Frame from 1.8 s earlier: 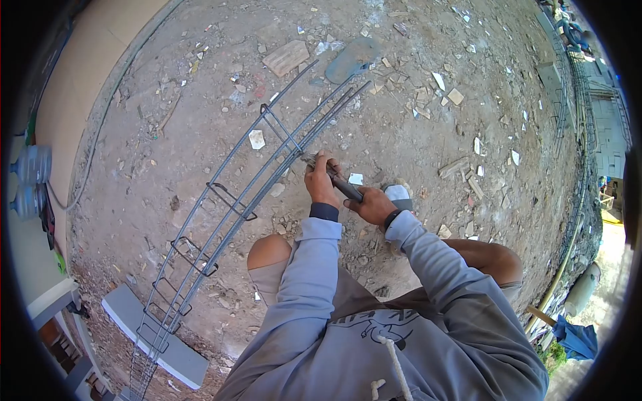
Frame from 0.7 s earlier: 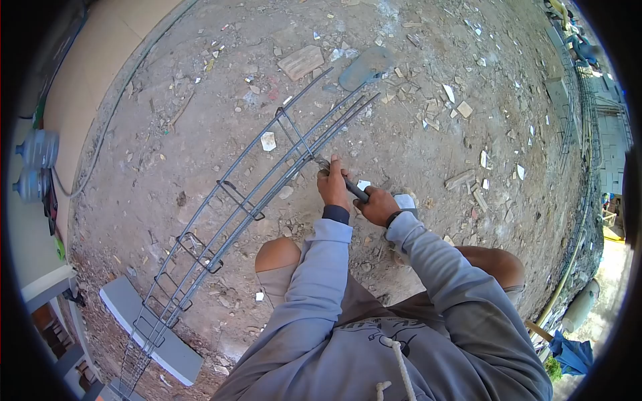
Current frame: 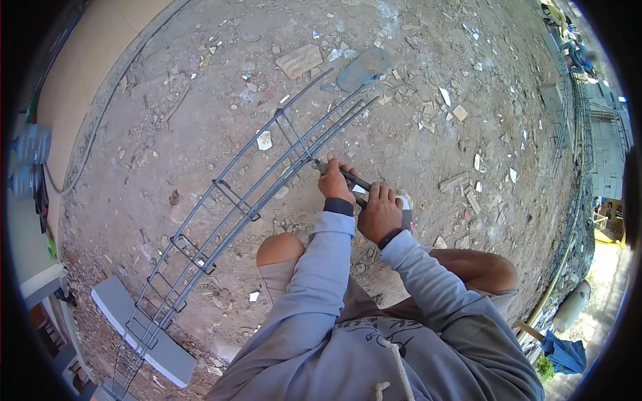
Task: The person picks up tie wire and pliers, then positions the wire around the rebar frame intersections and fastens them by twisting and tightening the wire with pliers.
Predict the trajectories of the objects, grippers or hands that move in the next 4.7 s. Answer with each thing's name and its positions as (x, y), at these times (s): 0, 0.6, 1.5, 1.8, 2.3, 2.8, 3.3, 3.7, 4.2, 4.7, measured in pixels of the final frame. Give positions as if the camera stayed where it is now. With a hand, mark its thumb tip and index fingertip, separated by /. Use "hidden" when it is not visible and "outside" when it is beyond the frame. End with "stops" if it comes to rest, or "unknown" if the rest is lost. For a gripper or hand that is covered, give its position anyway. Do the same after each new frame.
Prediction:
black-handled pliers: (351, 183) (345, 193) (345, 193) (344, 194) (345, 186) (346, 185) (346, 187) (337, 188) (350, 177) (373, 158)
thin tie wire: hidden (345, 195) (331, 189) (330, 191) (327, 187) (331, 189) (333, 193) (334, 195) (344, 201) (353, 195)
left hand: (328, 155)/(339, 164) (327, 161)/(336, 167) (317, 171)/(323, 179) (319, 172)/(322, 176) (319, 171)/(320, 175) (321, 170)/(324, 174) (320, 171)/(322, 175) (319, 172)/(321, 177) (326, 175)/(326, 181) (342, 171)/(340, 180)
right hand: (366, 207)/(379, 188) (346, 216)/(351, 220) (345, 211)/(344, 217) (344, 216)/(342, 213) (351, 211)/(349, 200) (354, 208)/(351, 193) (347, 202)/(350, 204) (340, 212)/(344, 211) (370, 195)/(365, 190) (382, 178)/(387, 170)

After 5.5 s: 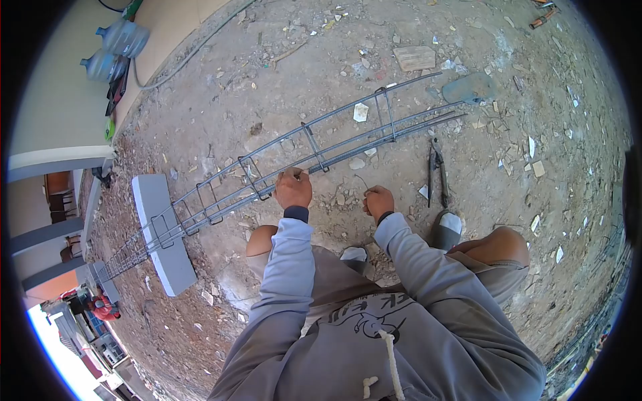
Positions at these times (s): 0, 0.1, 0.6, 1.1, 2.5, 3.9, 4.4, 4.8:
thin tie wire: (366, 186) (366, 183) (350, 173) (354, 189) (335, 185) (327, 189) stops
left hand: (305, 172)/(300, 172) (308, 175)/(302, 172) (311, 182)/(305, 175) (331, 189)/(322, 185) (323, 183)/(318, 175) (321, 191)/(328, 182) (321, 188)/(328, 178) (323, 185)/(328, 178)
right hand: (368, 196)/(363, 194) (367, 189)/(363, 185) (344, 158)/(343, 161) (353, 177)/(349, 178) (329, 186)/(328, 184) (322, 191)/(331, 190) stops

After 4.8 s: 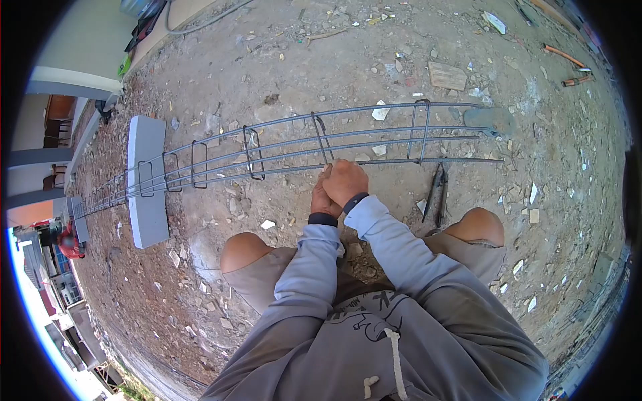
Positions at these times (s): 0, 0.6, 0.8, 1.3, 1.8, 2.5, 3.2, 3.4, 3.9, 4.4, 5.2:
black-handled pliers: (437, 187) (437, 187) (437, 187) (437, 187) (437, 187) (437, 187) (437, 187) (437, 187) (437, 187) (440, 182) (367, 173)
thin tie wire: (330, 170) (327, 173) (327, 175) (329, 173) (332, 174) (331, 169) (331, 167) (346, 163) (357, 185) (352, 182) (347, 194)
left hand: (327, 169)/(334, 164) (319, 175)/(320, 170) (318, 173)/(324, 169) (317, 164)/(326, 165) (322, 166)/(329, 163) (323, 165)/(326, 163) (327, 163)/(327, 160) (327, 163)/(327, 161) (325, 159)/(324, 158) (323, 156)/(330, 160) (320, 154)/(331, 157)
right hand: (326, 173)/(335, 174) (330, 171)/(335, 176) (330, 173)/(335, 179) (330, 173)/(335, 177) (331, 170)/(333, 175) (331, 166)/(335, 174) (327, 175)/(330, 168) (343, 157)/(348, 155) (408, 180)/(415, 181) (432, 192)/(441, 195) (378, 202)/(376, 182)

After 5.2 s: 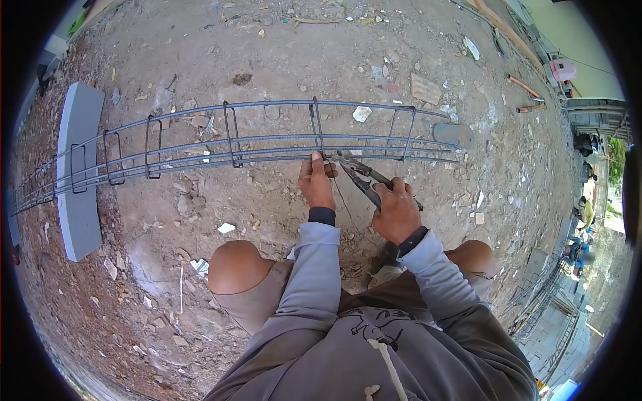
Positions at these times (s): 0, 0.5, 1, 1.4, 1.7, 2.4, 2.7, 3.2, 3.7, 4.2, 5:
black-handled pliers: (371, 180) (369, 180) (350, 199) (351, 209) (354, 206) (344, 205) (341, 209) (337, 204) (342, 208) (337, 205) (344, 205)
left hand: (314, 153)/(324, 157) (314, 153)/(324, 156) (309, 160)/(318, 170) (343, 166)/(348, 179) (345, 161)/(348, 177) (338, 172)/(344, 180) (337, 171)/(337, 181) (343, 172)/(337, 183) (344, 170)/(344, 182) (344, 164)/(334, 180) (350, 168)/(353, 177)
right hand: (382, 210)/(380, 190) (379, 210)/(377, 189) (348, 214)/(359, 215) (351, 213)/(358, 217) (353, 226)/(367, 213) (344, 235)/(367, 216) (338, 231)/(352, 223) (330, 226)/(335, 235) (340, 225)/(351, 221) (333, 221)/(341, 220) (339, 225)/(345, 223)

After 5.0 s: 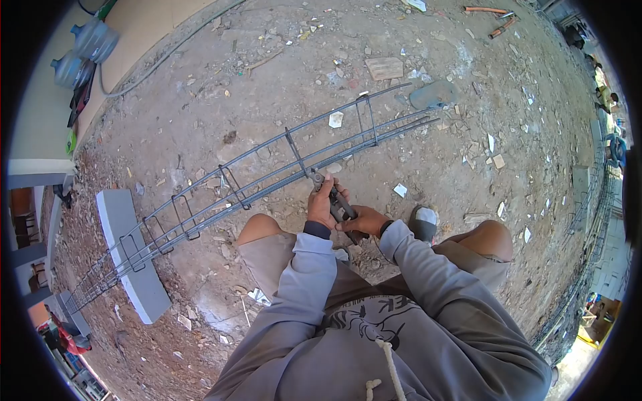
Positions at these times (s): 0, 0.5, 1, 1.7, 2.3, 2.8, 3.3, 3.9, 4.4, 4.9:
black-handled pliers: (339, 207) (346, 169) (433, 95) (436, 101) (438, 106) stops
thin tie wire: hidden (341, 176) (378, 154) (396, 105) (371, 83) (366, 87) (371, 83) (387, 96) (365, 102) (362, 101)
left hand: (328, 176)/(336, 181) (321, 159)/(328, 160) (319, 145)/(327, 144) (381, 101)/(382, 104) (366, 98)/(356, 100) (358, 98)/(350, 98) (357, 95)/(349, 98) (356, 100)/(349, 103) (355, 99)/(350, 101) (356, 96)/(352, 99)
right hand: (337, 225)/(347, 221) (352, 188)/(355, 176) (437, 111)/(443, 110) (403, 103)/(397, 107) (377, 89)/(375, 88) (375, 94)/(375, 94) (379, 89)/(379, 88) (392, 95)/(398, 93) (372, 104)/(364, 107) (364, 104)/(361, 107)

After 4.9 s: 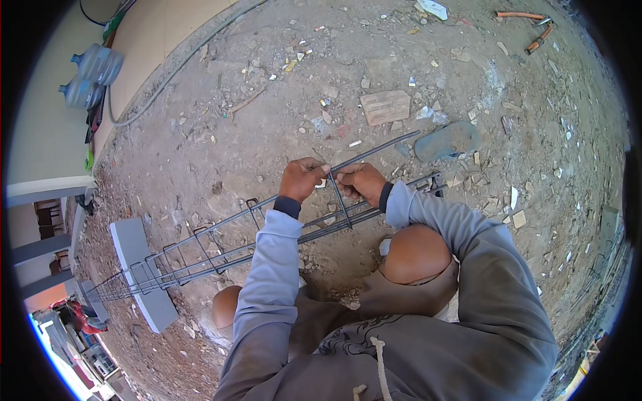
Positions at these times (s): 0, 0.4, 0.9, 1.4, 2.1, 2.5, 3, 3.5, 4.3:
thin tie wire: (337, 173) (336, 173) (337, 175) (331, 168) (324, 162) (324, 166) (326, 164) (328, 165) (335, 170)
left hand: (327, 169)/(325, 170) (328, 166)/(327, 166) (328, 169)/(328, 167) (326, 163)/(325, 161) (311, 165)/(319, 160) (307, 170)/(317, 164) (316, 163)/(321, 158) (322, 166)/(321, 167) (323, 181)/(321, 167)
right hand: (338, 177)/(335, 181) (338, 175)/(337, 181) (339, 180)/(342, 189) (333, 173)/(343, 182) (325, 167)/(337, 161) (331, 170)/(341, 165) (330, 170)/(338, 161) (333, 173)/(339, 167) (333, 179)/(338, 173)

